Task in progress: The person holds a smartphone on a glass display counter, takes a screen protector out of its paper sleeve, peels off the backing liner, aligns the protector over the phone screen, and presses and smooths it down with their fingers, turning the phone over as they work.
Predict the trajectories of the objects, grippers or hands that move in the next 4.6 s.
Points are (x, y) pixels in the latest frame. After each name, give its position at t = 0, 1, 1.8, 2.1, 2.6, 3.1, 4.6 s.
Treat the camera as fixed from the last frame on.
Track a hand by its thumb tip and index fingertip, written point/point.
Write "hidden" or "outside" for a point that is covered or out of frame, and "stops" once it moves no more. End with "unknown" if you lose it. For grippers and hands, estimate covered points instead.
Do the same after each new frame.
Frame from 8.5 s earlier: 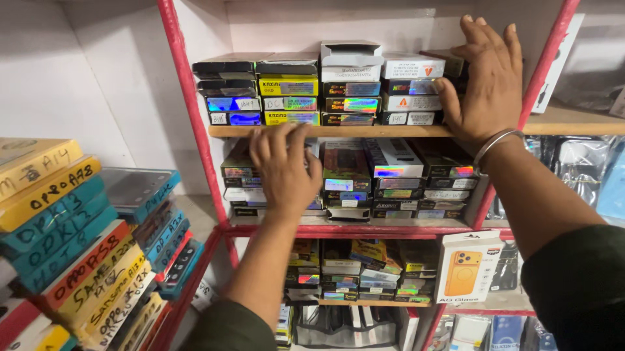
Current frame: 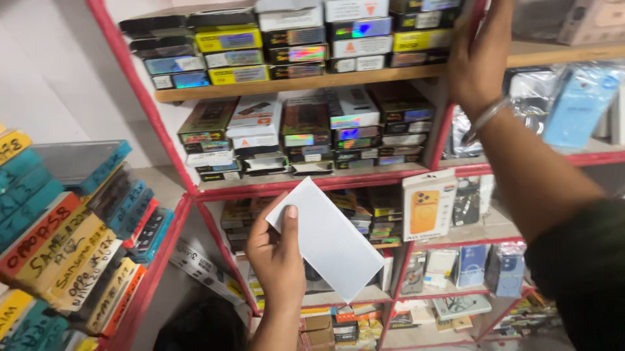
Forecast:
white paper sleeve: (327, 239) outside hidden hidden hidden hidden hidden
left hand: (292, 209)/(288, 195) outside unknown
right hand: (469, 22)/outside outside unknown

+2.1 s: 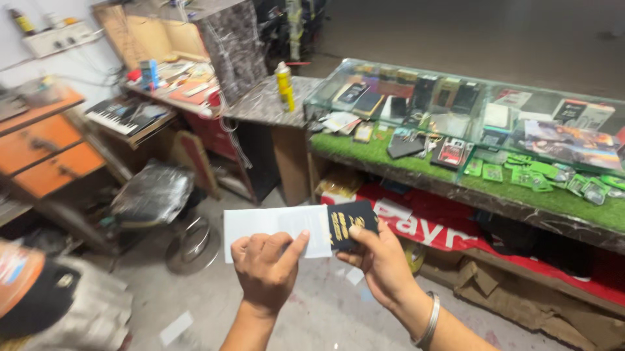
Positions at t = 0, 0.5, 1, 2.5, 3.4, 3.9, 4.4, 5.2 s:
white paper sleeve: (276, 231) (344, 111) (333, 88) hidden hidden hidden hidden hidden
black smartphone: (350, 95) (350, 95) (350, 95) (379, 109) (372, 99) (377, 98) (369, 98) (355, 101)
glass screen protector: (353, 226) (393, 114) (392, 106) (419, 121) (411, 117) (412, 116) (391, 99) (364, 110)
black backing liner with gold print: (353, 226) (393, 114) (392, 106) (419, 121) (411, 117) (412, 116) (391, 99) (364, 110)
clear printed plastic film: hidden (353, 90) (353, 90) (379, 104) (372, 95) (376, 92) (368, 91) (354, 94)
left hand: (296, 247)/(305, 234) (342, 125)/(349, 114) (338, 97)/(333, 84) (384, 103)/(382, 101) (363, 110)/(358, 101) (368, 113)/(378, 92) (349, 112)/(355, 84) (348, 111)/(355, 88)
right hand: (356, 230)/(353, 222) (403, 111)/(401, 111) (399, 98)/(394, 100) (425, 113)/(421, 115) (417, 109)/(414, 110) (416, 108)/(413, 110) (385, 88)/(379, 91) (354, 101)/(353, 103)

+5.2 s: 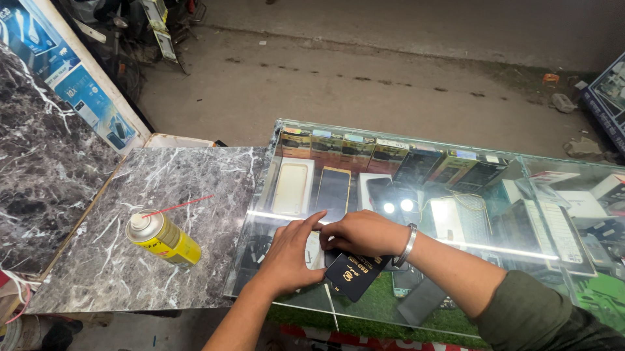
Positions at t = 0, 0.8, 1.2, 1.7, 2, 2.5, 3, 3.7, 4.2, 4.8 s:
black smartphone: (334, 251) (348, 252) (360, 251) (361, 251) stops
glass screen protector: (357, 270) (385, 270) (430, 272) (487, 297) (519, 314) (569, 340) (544, 328) (449, 294) (444, 294) (449, 293)
black backing liner with gold print: (357, 270) (385, 270) (430, 272) (487, 297) (519, 314) (569, 340) (544, 328) (449, 294) (444, 294) (449, 293)
clear printed plastic film: (334, 251) (355, 250) (379, 250) (416, 256) (436, 264) (483, 275) (504, 238) stops
left hand: (324, 273)/(323, 212) (327, 277)/(323, 218) (327, 277)/(324, 221) (326, 277)/(325, 219) (327, 278)/(324, 219) (326, 277)/(325, 220) (316, 249)/(310, 228) (316, 252)/(307, 231) (320, 255)/(305, 230) (322, 259)/(306, 232)
right hand: (331, 247)/(327, 246) (363, 243)/(353, 243) (404, 243)/(396, 242) (460, 263)/(452, 262) (486, 277)/(473, 271) (536, 292)/(524, 285) (531, 285)/(514, 282) (433, 264)/(413, 260) (424, 263)/(404, 261) (433, 266)/(413, 262)

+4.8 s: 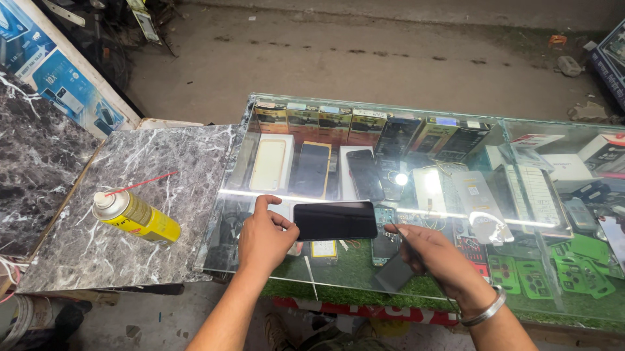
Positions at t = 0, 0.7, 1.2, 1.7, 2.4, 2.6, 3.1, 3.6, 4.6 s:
glass screen protector: (420, 258) (405, 261) (406, 261) (404, 261) (402, 298) (390, 304) (412, 299) (557, 319) (550, 274)
black backing liner with gold print: (420, 258) (404, 261) (405, 260) (403, 261) (402, 299) (390, 304) (410, 300) (503, 299) (526, 256)
left hand: (292, 229)/(277, 204) (289, 229)/(277, 209) (290, 230)/(278, 209) (289, 228)/(276, 210) (352, 284)/(352, 276) (342, 286)/(334, 278) (386, 292)/(363, 279) (449, 281)/(430, 266) (449, 297)/(430, 298)
right hand: (404, 233)/(387, 229) (380, 227)/(382, 236) (385, 229)/(383, 235) (385, 230)/(383, 233) (381, 256)/(383, 254) (383, 287)/(382, 264) (428, 343)/(423, 280) (528, 335)/(537, 292) (527, 298)/(553, 239)

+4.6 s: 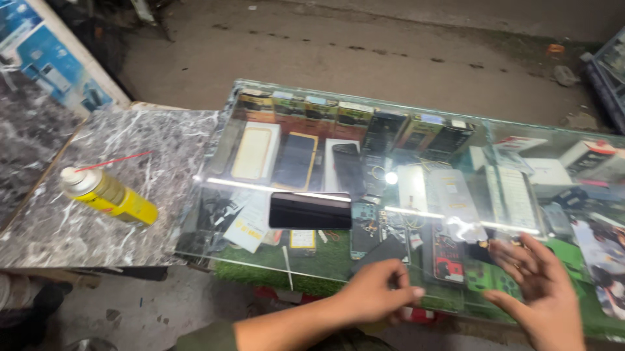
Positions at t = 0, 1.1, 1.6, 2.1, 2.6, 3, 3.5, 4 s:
glass screen protector: (518, 273) (310, 213) (310, 215) (311, 217) stops
left hand: (417, 291)/(399, 291) (272, 242)/(270, 181) (273, 241)/(271, 184) (274, 241)/(271, 186) (275, 240)/(271, 187) (274, 241)/(271, 193) (276, 242)/(272, 196) (276, 242)/(273, 199)
right hand: (494, 296)/(523, 239) (345, 237)/(351, 177) (343, 239)/(350, 179) (343, 241)/(352, 180) (342, 241)/(350, 181) stops

